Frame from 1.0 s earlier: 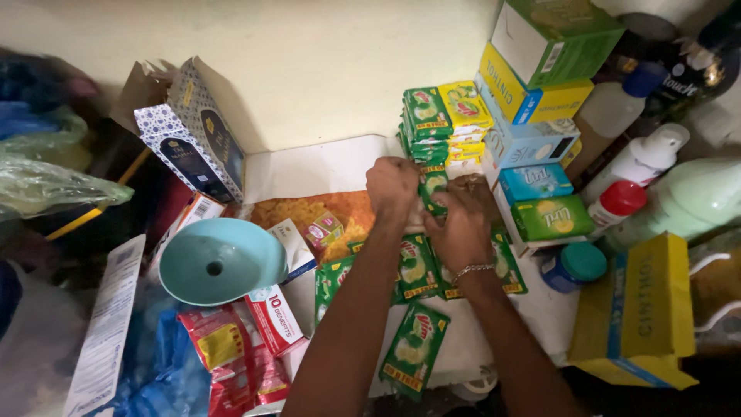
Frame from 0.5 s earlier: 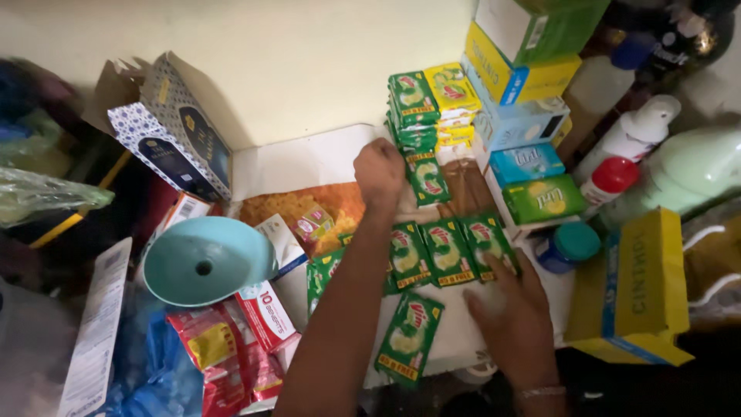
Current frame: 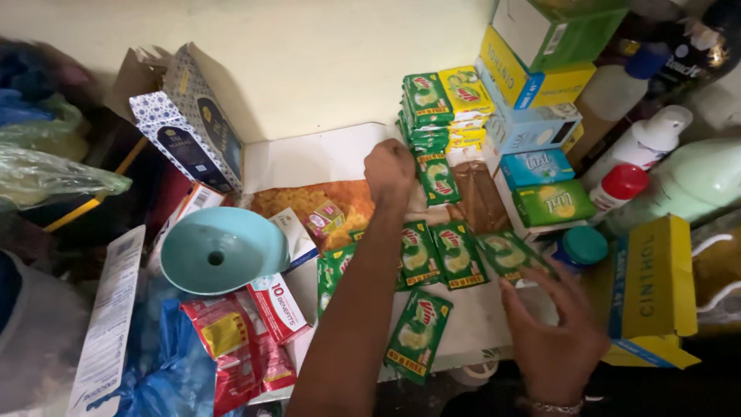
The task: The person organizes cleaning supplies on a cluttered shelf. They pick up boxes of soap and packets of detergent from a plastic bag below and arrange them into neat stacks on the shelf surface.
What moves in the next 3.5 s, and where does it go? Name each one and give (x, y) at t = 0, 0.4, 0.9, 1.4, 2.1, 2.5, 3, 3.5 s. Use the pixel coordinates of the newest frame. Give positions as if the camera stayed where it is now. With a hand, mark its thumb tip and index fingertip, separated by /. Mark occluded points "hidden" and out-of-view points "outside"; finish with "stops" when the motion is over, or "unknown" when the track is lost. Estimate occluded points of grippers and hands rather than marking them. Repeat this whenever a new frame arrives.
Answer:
green Vim soap packet: (512, 257) (462, 212) (439, 180) (436, 174) (436, 174) hidden hidden hidden
green Vim soap packet: (457, 255) (457, 255) (457, 255) (457, 255) (454, 201) (433, 172) stops
left hand: (399, 146)/(403, 148) (402, 147)/(405, 150) (419, 151)/(406, 150) (408, 151)/(404, 150) (405, 143)/(402, 144) (407, 145)/(402, 145) (416, 148)/(404, 143) (415, 149)/(404, 143)
right hand: (503, 284)/(523, 269) (441, 212)/(457, 205) (430, 201)/(442, 186) (447, 305)/(473, 259) (445, 232)/(471, 217) (422, 198)/(444, 185) (421, 193)/(446, 179) (421, 202)/(448, 169)

